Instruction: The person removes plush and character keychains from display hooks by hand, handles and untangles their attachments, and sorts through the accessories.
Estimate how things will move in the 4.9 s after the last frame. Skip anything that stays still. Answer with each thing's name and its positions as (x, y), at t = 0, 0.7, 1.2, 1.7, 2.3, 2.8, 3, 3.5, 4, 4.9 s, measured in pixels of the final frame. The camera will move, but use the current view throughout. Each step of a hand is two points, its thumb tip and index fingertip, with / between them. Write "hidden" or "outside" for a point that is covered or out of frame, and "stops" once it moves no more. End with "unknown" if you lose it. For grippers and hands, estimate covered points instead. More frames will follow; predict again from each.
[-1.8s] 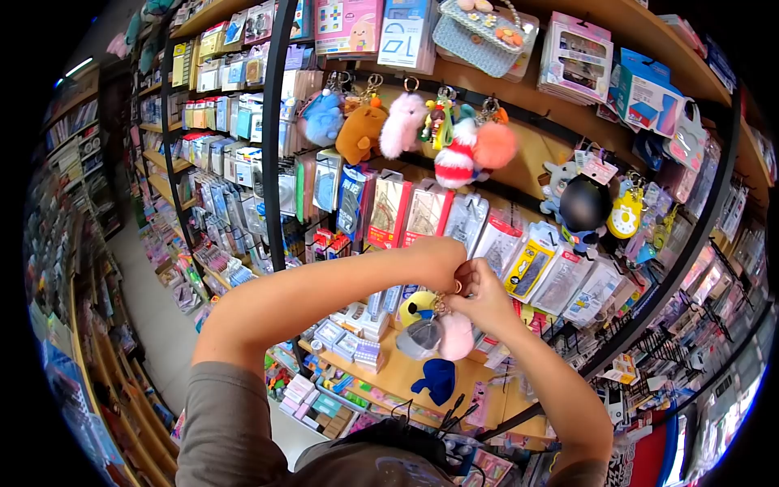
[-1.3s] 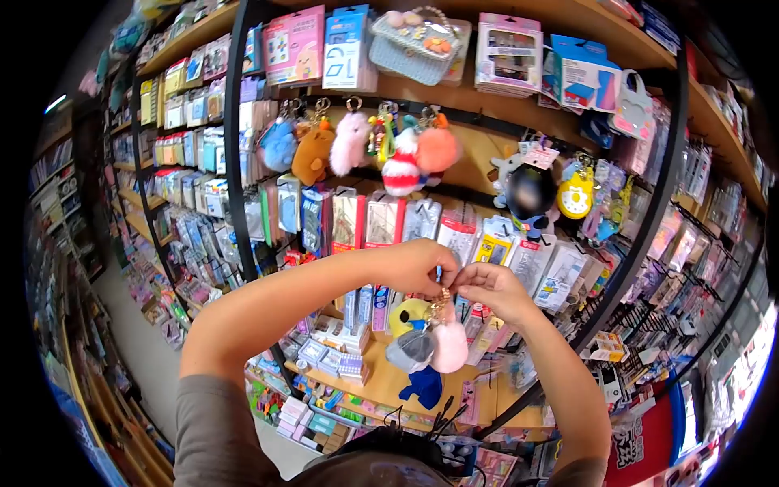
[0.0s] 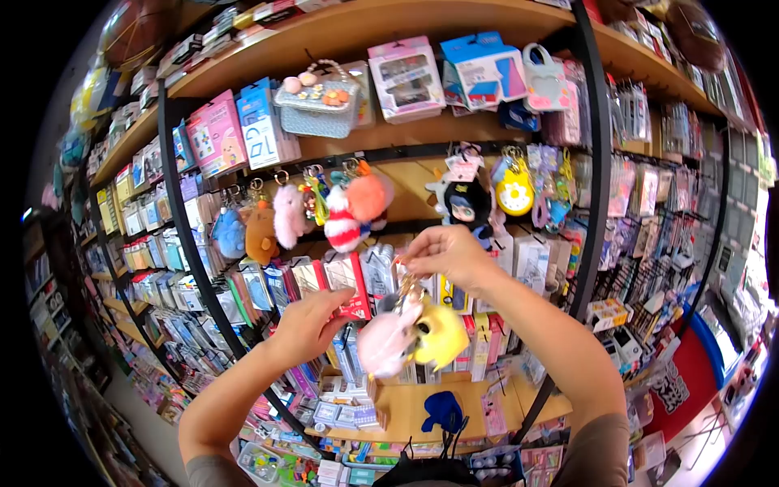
bunch of yellow and pink plush keychains: (411, 335) (393, 206) (398, 209) (407, 207) (405, 209) (410, 205) (412, 203) (409, 196) (399, 209) (408, 208)
left hand: (344, 321)/(351, 295) (281, 430)/(277, 424) (289, 432)/(287, 429) (296, 439)/(294, 436) (297, 442)/(296, 438) (297, 446)/(297, 443) (298, 448)/(298, 445) (307, 445)/(307, 443) (315, 449)/(314, 445) (309, 437)/(309, 437)
right hand: (409, 266)/(409, 257) (393, 144)/(395, 139) (398, 152)/(392, 147) (397, 144)/(392, 143) (387, 163)/(402, 147) (401, 179)/(415, 155) (406, 169)/(419, 158) (401, 174)/(414, 156) (381, 191)/(405, 164) (472, 156)/(472, 145)

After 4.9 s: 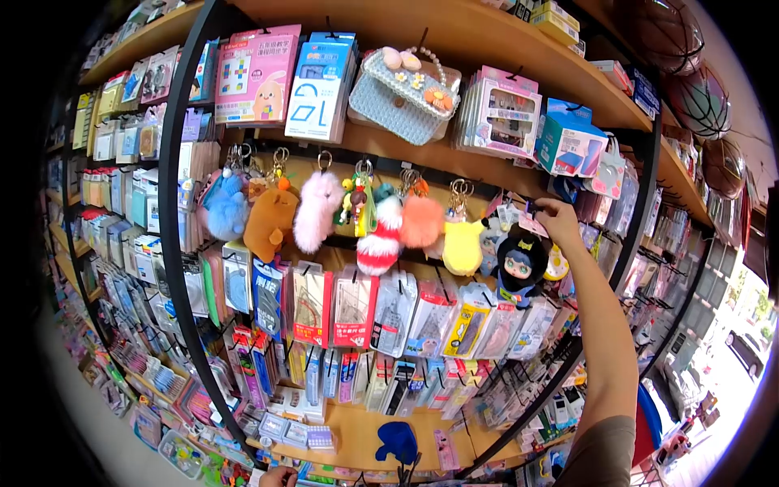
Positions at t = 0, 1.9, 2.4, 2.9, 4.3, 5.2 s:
bunch of black and lilac plush doll keychains: (521, 262) hidden hidden (527, 254) (543, 285) (528, 444)
white horned plush doll keychain: (493, 241) hidden hidden (494, 243) (498, 289) hidden
bunch of small charm keychains with pink tags: hidden hidden hidden hidden (523, 234) (489, 404)

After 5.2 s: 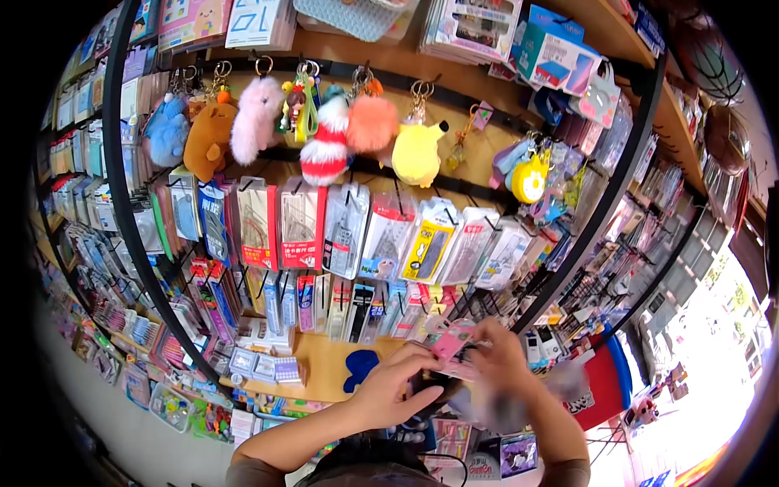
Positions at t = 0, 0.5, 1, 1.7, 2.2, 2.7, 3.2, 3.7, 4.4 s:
bunch of black and lilac plush doll keychains: (487, 396) (432, 406) (412, 419) (408, 431) (410, 436) (404, 442) (369, 433) (297, 415) (262, 416)
white horned plush doll keychain: hidden hidden hidden hidden hidden (402, 401) (351, 396) hidden hidden
bunch of small charm keychains with pink tags: (446, 341) (397, 346) (398, 359) (399, 378) (400, 384) (441, 376) (448, 381) (430, 396) (423, 401)
left hand: (438, 387)/(439, 367) (403, 373)/(398, 362) (401, 390)/(396, 378) (411, 418)/(406, 401) (408, 427)/(410, 411) (375, 422)/(376, 410) (329, 414)/(321, 411) (255, 397)/(254, 400) (224, 396)/(224, 395)
right hand: (471, 353)/(477, 339) (413, 362)/(421, 353) (410, 383)/(418, 375) (420, 419)/(418, 403) (416, 416)/(419, 405) (466, 374)/(463, 367) (477, 375)/(470, 370) (448, 392)/(447, 391) (432, 398)/(431, 396)

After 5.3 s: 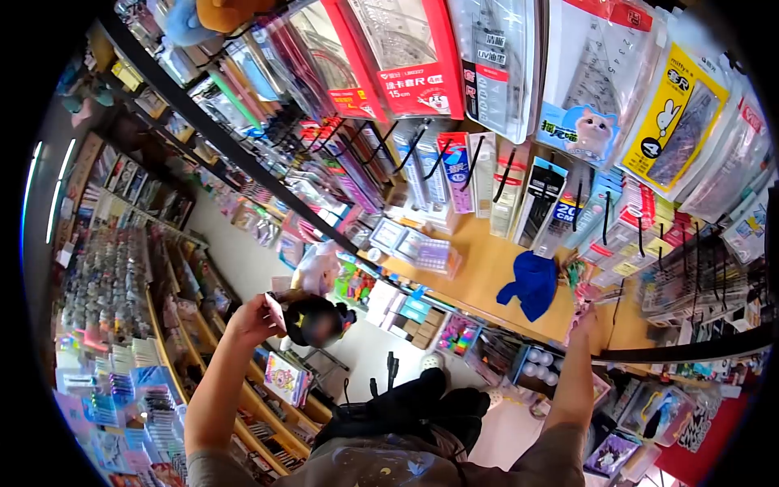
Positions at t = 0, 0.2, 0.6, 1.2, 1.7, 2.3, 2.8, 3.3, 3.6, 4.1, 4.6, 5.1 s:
bunch of black and lilac plush doll keychains: (314, 319) (315, 319) (308, 329) (304, 320) (287, 280) (240, 287) (227, 314) (219, 360) (214, 363) (194, 321) (210, 277) (227, 236)
white horned plush doll keychain: (316, 268) (317, 270) (310, 287) (300, 275) (278, 231) (256, 252) (240, 300) (230, 356) (231, 342) (190, 288) (207, 244) (222, 265)
blue cloth: (531, 284) (531, 284) (528, 282) (525, 345) (439, 316) (126, 238) (162, 336) (247, 348) hidden hidden (161, 346) (246, 411)
left hand: (267, 295)/(269, 308) (272, 299)/(273, 309) (268, 309)/(270, 323) (262, 302)/(270, 303) (243, 260)/(249, 261) (214, 239)/(216, 243) (217, 287)/(216, 276) (225, 349)/(224, 339) (206, 339)/(200, 331) (176, 291)/(170, 281) (185, 239)/(189, 249) (201, 213)/(196, 222)
right hand: (590, 306)/(587, 307) (548, 297)/(561, 296) (522, 295)/(534, 286) (550, 327)/(541, 315) (493, 307)/(501, 267) (222, 149)/(259, 58) (249, 233)/(241, 175) (311, 329)/(304, 317) unknown

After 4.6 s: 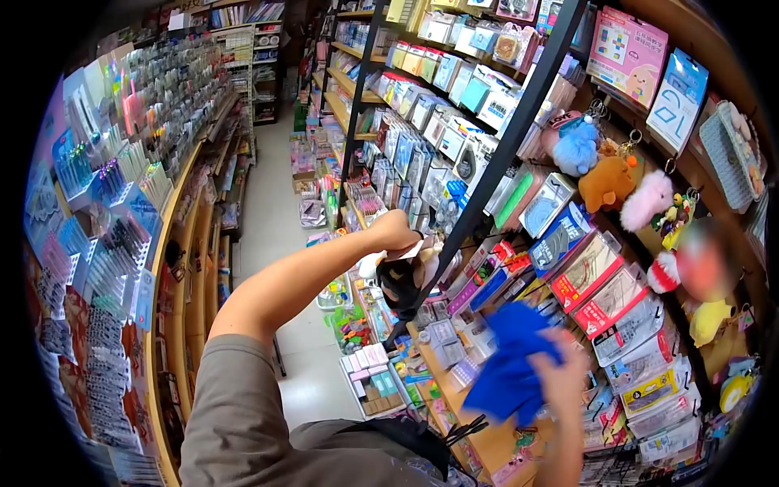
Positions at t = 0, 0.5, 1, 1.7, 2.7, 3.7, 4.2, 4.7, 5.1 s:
bunch of black and lilac plush doll keychains: (400, 280) (441, 272) (425, 322) (414, 385) (463, 365) (466, 393) (527, 440) (516, 438) (480, 426)
white horned plush doll keychain: (430, 263) (410, 279) hidden hidden (511, 347) (506, 396) (554, 437) (648, 455) (688, 432)
blue cloth: (511, 363) (452, 416) (460, 308) (445, 345) (462, 394) (494, 404) stops
left hand: (414, 236)/(399, 240) (432, 232)/(428, 235) (448, 277)/(449, 279) (462, 354)/(478, 343) (475, 355)/(481, 358) (488, 371)/(496, 367) (553, 398)/(574, 395) (537, 395)/(552, 400) (484, 383)/(497, 384)
right hand: (538, 359)/(545, 335) (451, 380)/(454, 365) (479, 349)/(481, 340) (477, 333)/(492, 323) (501, 433)/(497, 420) (514, 382)/(521, 369) (584, 409)/(585, 404) (695, 428)/(691, 421) (732, 394)/(731, 393)

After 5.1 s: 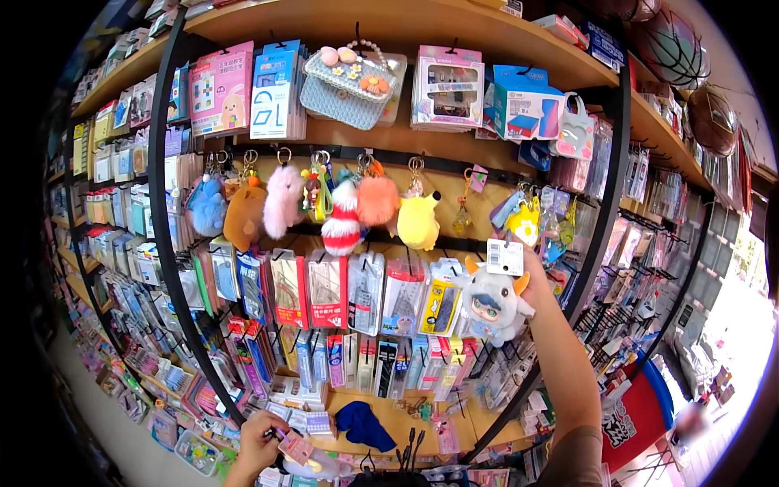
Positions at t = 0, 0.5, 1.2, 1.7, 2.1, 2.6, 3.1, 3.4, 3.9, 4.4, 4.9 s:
bunch of black and lilac plush doll keychains: (313, 464) (298, 471) (301, 468) (300, 461) stops
white horned plush doll keychain: (493, 303) (486, 223) (488, 230) (485, 232) (464, 223) (474, 222) (476, 224) (473, 225) (456, 219) (465, 224) (473, 224)
left hand: (278, 436)/(282, 430) (268, 445)/(267, 440) (267, 441)/(270, 436) (273, 436)/(275, 430) (278, 439)/(278, 434) (279, 440)/(279, 434) (278, 442)/(279, 437) stops
right hand: (507, 239)/(504, 240) (509, 170)/(502, 170) (506, 179)/(500, 182) (497, 176)/(493, 176) (480, 178)/(475, 170) (480, 174)/(473, 168) (488, 181)/(485, 172) (477, 166)/(473, 170) (462, 163)/(459, 170) (464, 178)/(476, 173) (497, 169)/(489, 168)

